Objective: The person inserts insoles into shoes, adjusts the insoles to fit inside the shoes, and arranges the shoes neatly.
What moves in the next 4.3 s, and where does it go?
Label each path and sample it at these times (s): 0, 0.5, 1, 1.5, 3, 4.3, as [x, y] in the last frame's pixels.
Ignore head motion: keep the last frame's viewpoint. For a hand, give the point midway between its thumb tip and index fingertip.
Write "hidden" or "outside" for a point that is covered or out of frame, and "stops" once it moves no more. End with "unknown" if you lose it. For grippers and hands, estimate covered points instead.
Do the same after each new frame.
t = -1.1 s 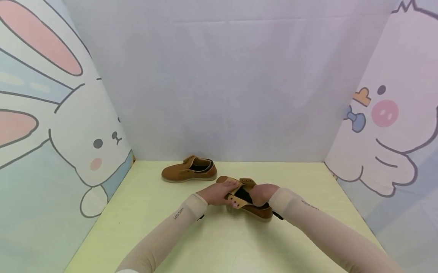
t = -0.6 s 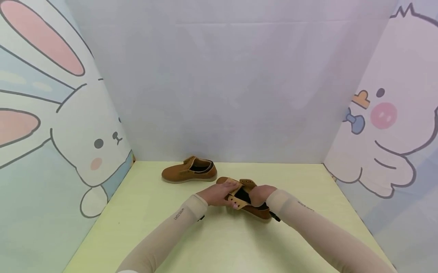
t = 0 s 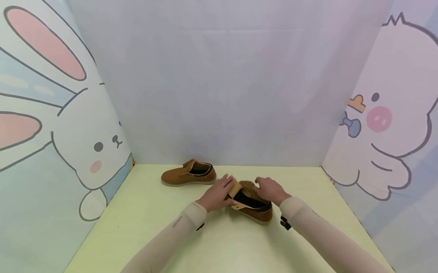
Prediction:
brown suede shoe: [244, 203] [245, 203] [245, 204] [245, 204] [243, 204] [186, 194]
left hand: [237, 193] [236, 195] [246, 199] [242, 198] [243, 201] [186, 190]
right hand: [255, 188] [258, 192] [258, 191] [254, 187] [269, 179] [271, 183]

